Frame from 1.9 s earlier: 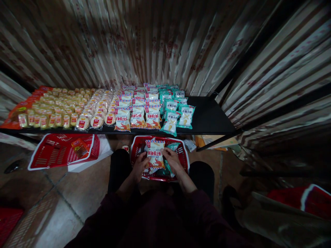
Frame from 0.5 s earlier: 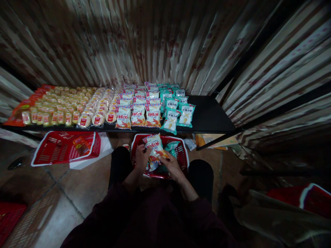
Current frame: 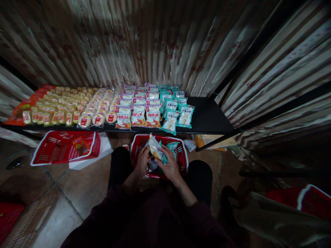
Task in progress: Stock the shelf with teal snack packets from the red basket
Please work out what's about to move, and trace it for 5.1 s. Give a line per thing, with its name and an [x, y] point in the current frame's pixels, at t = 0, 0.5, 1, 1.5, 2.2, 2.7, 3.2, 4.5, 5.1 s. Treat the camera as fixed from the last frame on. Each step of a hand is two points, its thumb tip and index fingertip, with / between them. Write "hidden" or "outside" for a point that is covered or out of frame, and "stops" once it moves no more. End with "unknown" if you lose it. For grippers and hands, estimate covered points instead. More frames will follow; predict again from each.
white snack packet with striped edges: [155, 148] [150, 151] [151, 150] [154, 150] [158, 147] [148, 137] [140, 119] [140, 118] [140, 116]
left hand: [151, 147]/[151, 147] [151, 146]/[151, 144] [151, 147]/[152, 146] [150, 148]/[152, 147] [155, 156]/[154, 147] [145, 148]/[143, 137] [137, 128]/[136, 119] [141, 125]/[138, 116] [141, 123]/[138, 113]
right hand: [157, 159]/[158, 149] [151, 165]/[155, 147] [154, 160]/[153, 149] [154, 159]/[158, 148] [160, 154]/[162, 148] [151, 144]/[152, 136] [143, 127]/[146, 118] [150, 120]/[151, 111] [149, 119]/[151, 110]

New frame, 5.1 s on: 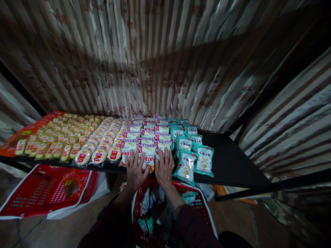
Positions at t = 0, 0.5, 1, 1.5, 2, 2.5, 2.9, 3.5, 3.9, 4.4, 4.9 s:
left hand: [147, 165]/[144, 153] [147, 164]/[144, 152] [149, 167]/[145, 155] [152, 168]/[147, 157] [148, 163]/[145, 152] [143, 164]/[141, 153] [144, 167]/[142, 155] [144, 167]/[143, 157] [147, 169]/[143, 157] [151, 173]/[147, 161] [152, 177]/[150, 164]
right hand: [158, 160]/[159, 150] [159, 160]/[162, 150] [159, 161]/[163, 150] [159, 168]/[162, 156] [154, 167]/[152, 155] [148, 166]/[146, 155] [149, 167]/[145, 155] [150, 168]/[147, 157] [152, 171]/[150, 160] [162, 169]/[163, 157] [166, 178]/[165, 165]

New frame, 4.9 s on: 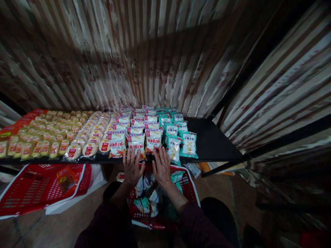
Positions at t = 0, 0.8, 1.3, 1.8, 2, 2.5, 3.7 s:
teal snack packet: [173, 149] [173, 146] [172, 143] [171, 143] [169, 143] stops
left hand: [143, 162]/[140, 151] [165, 168]/[171, 158] [171, 161]/[174, 152] [173, 158]/[177, 149] stops
right hand: [155, 161]/[153, 150] [172, 157]/[176, 147] [174, 154]/[174, 142] [187, 144]/[194, 136] [183, 143]/[190, 134] [182, 143]/[187, 134] [159, 190]/[161, 179]

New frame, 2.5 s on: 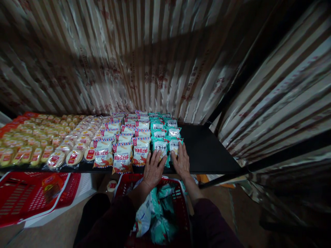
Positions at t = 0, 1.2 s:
right hand: [173, 152]/[179, 142] [147, 205]/[150, 192]

